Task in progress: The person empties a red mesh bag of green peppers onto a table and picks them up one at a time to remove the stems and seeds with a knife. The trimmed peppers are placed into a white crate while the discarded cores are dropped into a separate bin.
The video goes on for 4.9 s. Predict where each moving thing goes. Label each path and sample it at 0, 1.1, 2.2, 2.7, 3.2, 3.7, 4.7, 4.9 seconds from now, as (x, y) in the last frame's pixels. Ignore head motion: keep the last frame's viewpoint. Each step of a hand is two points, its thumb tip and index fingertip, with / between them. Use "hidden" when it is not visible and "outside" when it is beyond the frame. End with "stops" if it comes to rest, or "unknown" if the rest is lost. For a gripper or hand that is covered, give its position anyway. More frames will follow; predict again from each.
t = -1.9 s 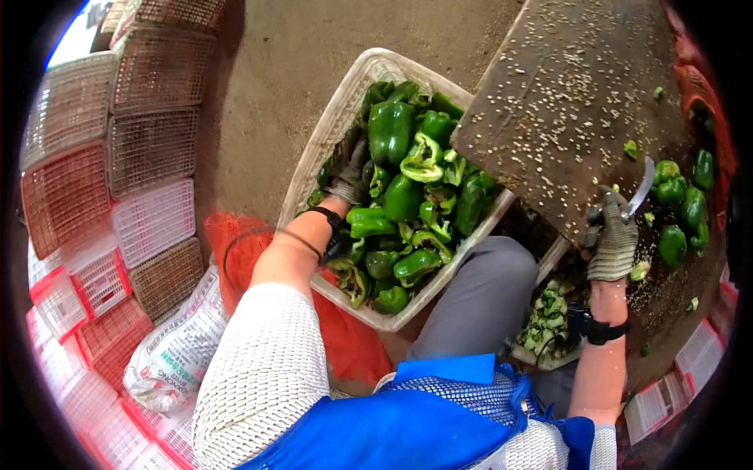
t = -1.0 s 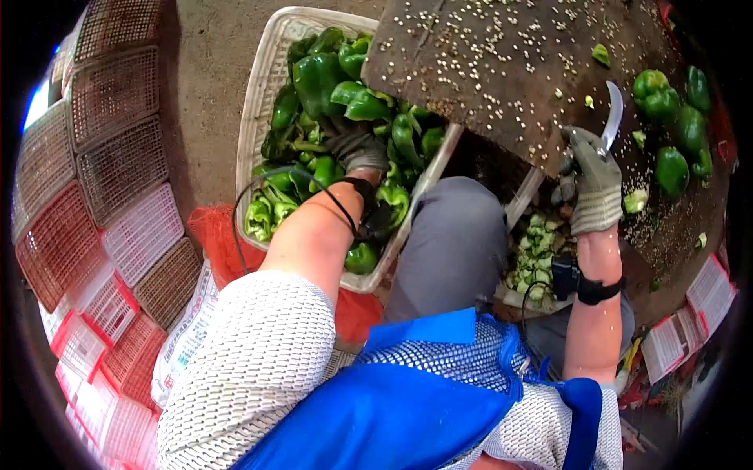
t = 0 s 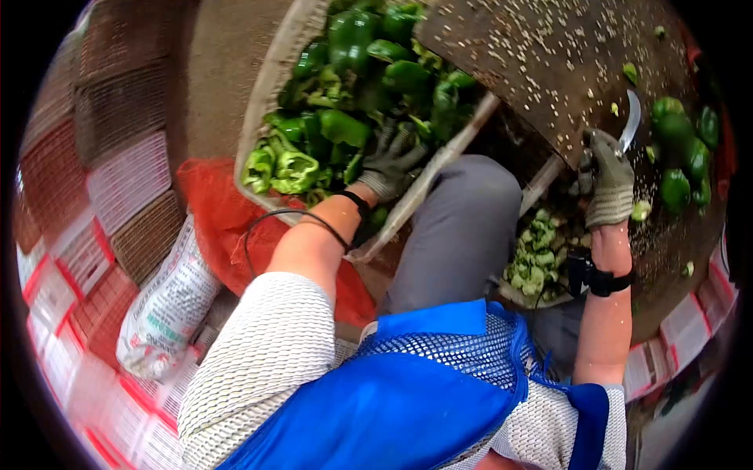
curved knife: (631, 122) (630, 131) (626, 130) (627, 131) (621, 128) (626, 143) (622, 145) (621, 147)
left hand: (421, 176)/(421, 148) (298, 134)/(272, 135) (385, 31)/(378, 7) (353, 45)/(345, 15) (358, 10)/outside (429, 54)/(413, 24) (463, 97)/(459, 73) (465, 96)/(461, 77)
right hand: (597, 136)/(588, 132) (596, 141)/(588, 136) (590, 144)/(583, 139) (591, 144)/(584, 142) (586, 147)/(579, 143) (594, 150)/(589, 144) (592, 151)/(587, 144) (588, 155)/(584, 148)

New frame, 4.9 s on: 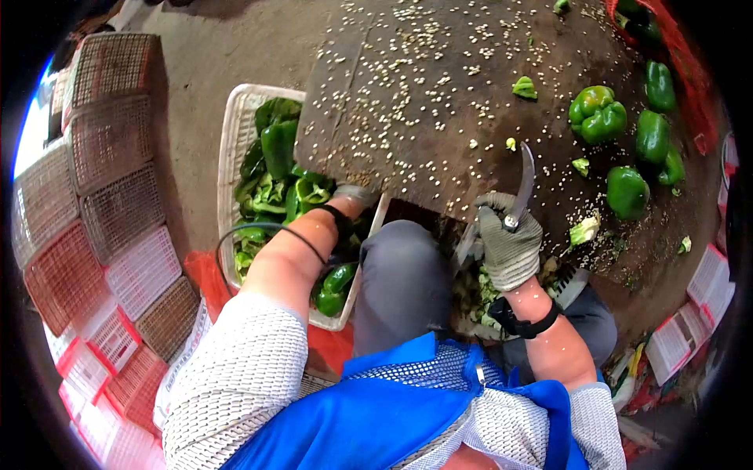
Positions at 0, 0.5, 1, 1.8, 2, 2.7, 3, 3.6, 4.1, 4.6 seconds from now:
curved knife: (525, 184) (531, 173) (528, 168) (596, 287) (600, 319) (599, 364) (569, 396) (615, 370) (610, 308) (622, 310)
white crate of trimmed peppers: (296, 206) (296, 206) (296, 206) (302, 206) (307, 187) (308, 199) (298, 237) (275, 246) stops
left hand: (387, 168)/(383, 148) (332, 242)/(310, 212) (338, 255)/(330, 230) (250, 285)/(223, 286) (262, 298)/(268, 291) (281, 300)/(289, 292) (273, 329)/(285, 326) (373, 368)/(353, 325) unknown
right hand: (482, 211)/(478, 204) (485, 209)/(479, 202) (486, 197)/(481, 190) (555, 297)/(552, 287) (570, 319)/(569, 307) (571, 364)/(572, 353) (534, 402)/(534, 392) (588, 383)/(588, 372) (598, 333)/(592, 325) (613, 320)/(612, 303)

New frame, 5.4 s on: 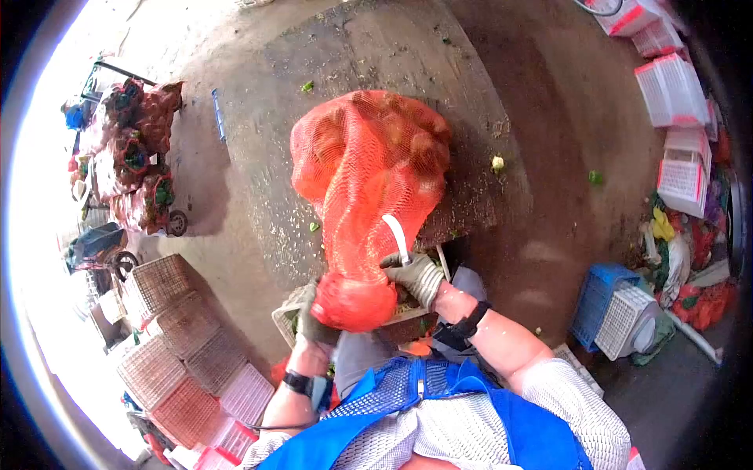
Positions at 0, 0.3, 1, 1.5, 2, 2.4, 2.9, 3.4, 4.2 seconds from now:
curved knife: (399, 237) (422, 227) (517, 263) (495, 270) (472, 270) (486, 280) (487, 244) (421, 226) (261, 309)
red mesh bag: (367, 176) (368, 169) (346, 103) (339, 86) (331, 62) (271, 21) (273, 104) (387, 182) (261, 251)
left hand: (316, 282)/(342, 276) (378, 255)/(388, 264) (243, 6)/(276, 14) outside outside unknown
right hand: (382, 271)/(380, 267) (404, 264)/(398, 258) (492, 286)/(488, 283) (472, 293)/(469, 284) (450, 292)/(448, 286) (469, 302)/(465, 299) (468, 264)/(464, 263) (391, 266)/(389, 251) (281, 348)/(277, 320)

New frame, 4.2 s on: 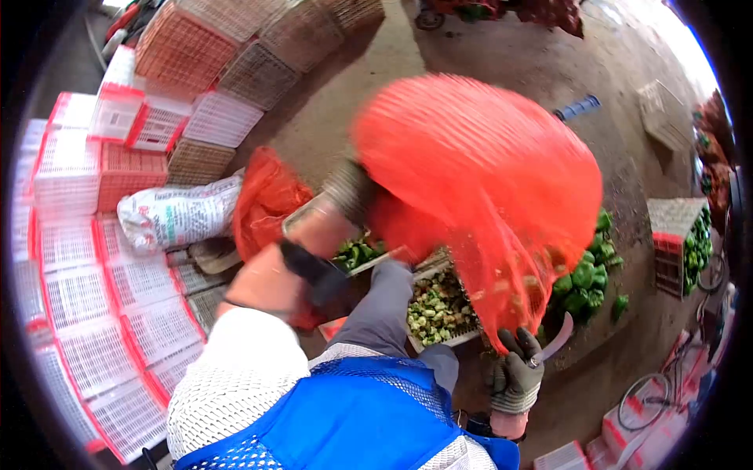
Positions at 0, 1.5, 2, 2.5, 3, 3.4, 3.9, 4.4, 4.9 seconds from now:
curved knife: (555, 341) (494, 331) (466, 346) (434, 368) (464, 332) (468, 332) (472, 333) (474, 325) (453, 310)
red mesh bag: (482, 188) (284, 215) stops
large green pepper: hidden hidden (459, 291) (467, 320) (471, 302) (468, 310) (474, 299) (481, 287) (480, 295)
left hand: (371, 163)/(383, 142) (565, 184)/(561, 175) (474, 292)/(480, 312) (448, 350)/(471, 346) (458, 337)/(483, 309) (460, 339)/(484, 317) (465, 342)/(487, 322) (474, 329)/(489, 311) (474, 334)/(489, 316)
right hand: (511, 355)/(521, 329) (480, 327)/(482, 320) (447, 343)/(457, 336) (416, 363)/(421, 356) (445, 330)/(450, 325) (450, 332)/(451, 327) (451, 335)/(451, 330) (451, 327)/(451, 322) (434, 317)/(434, 314)

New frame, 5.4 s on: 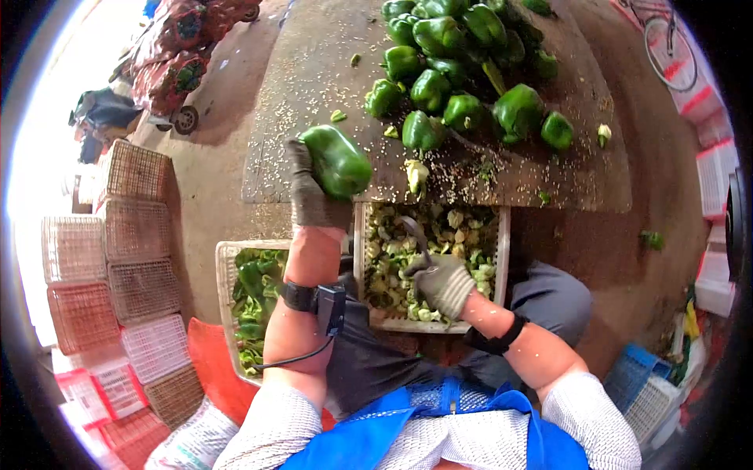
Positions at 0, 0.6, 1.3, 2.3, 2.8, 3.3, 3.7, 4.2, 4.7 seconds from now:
curved knife: (418, 236) (472, 219) (483, 225) (476, 239) (469, 317) (472, 358) (433, 318) (402, 291) (399, 305)
large green pepper: (337, 161) (443, 219) (453, 258) (463, 254) (446, 316) (432, 387) (398, 363) (385, 348) (372, 351)
green pepper piece: hidden hidden hidden hidden hidden hidden (362, 350) (231, 335) hidden
left hand: (293, 143)/(328, 133) (463, 255)/(441, 191) (444, 246)/(447, 228) (473, 284)/(471, 248) (449, 338)/(456, 314) (421, 403)/(453, 372) (391, 389)/(396, 321) (245, 335)/(238, 320) (263, 344)/(259, 329)
right hand: (411, 271)/(408, 269) (441, 265)/(448, 224) (460, 289)/(451, 228) (457, 284)/(471, 240) (448, 365)/(441, 310) (431, 415)/(425, 367) (398, 374)/(405, 296) (378, 361)/(381, 309) (361, 366)/(373, 314)

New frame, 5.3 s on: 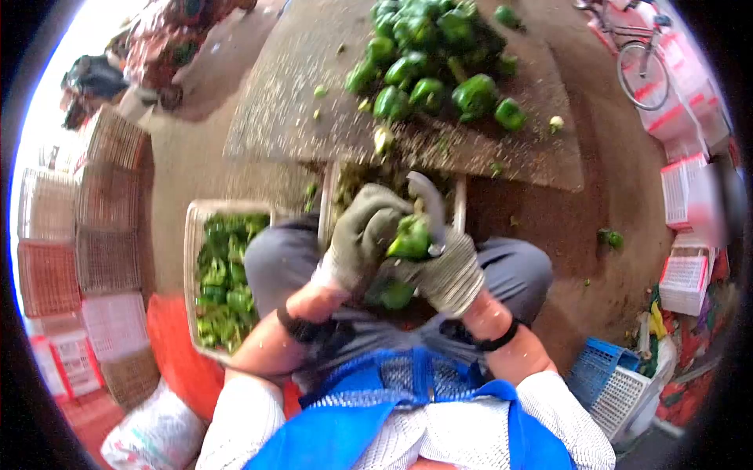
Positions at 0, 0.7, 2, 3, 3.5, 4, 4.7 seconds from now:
curved knife: (431, 208) (430, 217) (390, 205) (448, 146) (445, 146) (453, 162) (368, 192)
large green pepper: (406, 249) (400, 270) (393, 212) (422, 172) (422, 175) (431, 194) (320, 254)
left hand: (396, 216)/(404, 212) (255, 193)/(271, 197) (391, 207)/(395, 218) (412, 216)/(420, 193) (405, 216)/(418, 184) (412, 252)/(416, 233) (318, 275)/(318, 212)
right hand: (384, 271)/(398, 210) (395, 282)/(398, 251) (384, 231)/(403, 187) (427, 166)/(419, 156) (421, 178)/(419, 162) (431, 195)/(434, 163) (350, 238)/(351, 208)

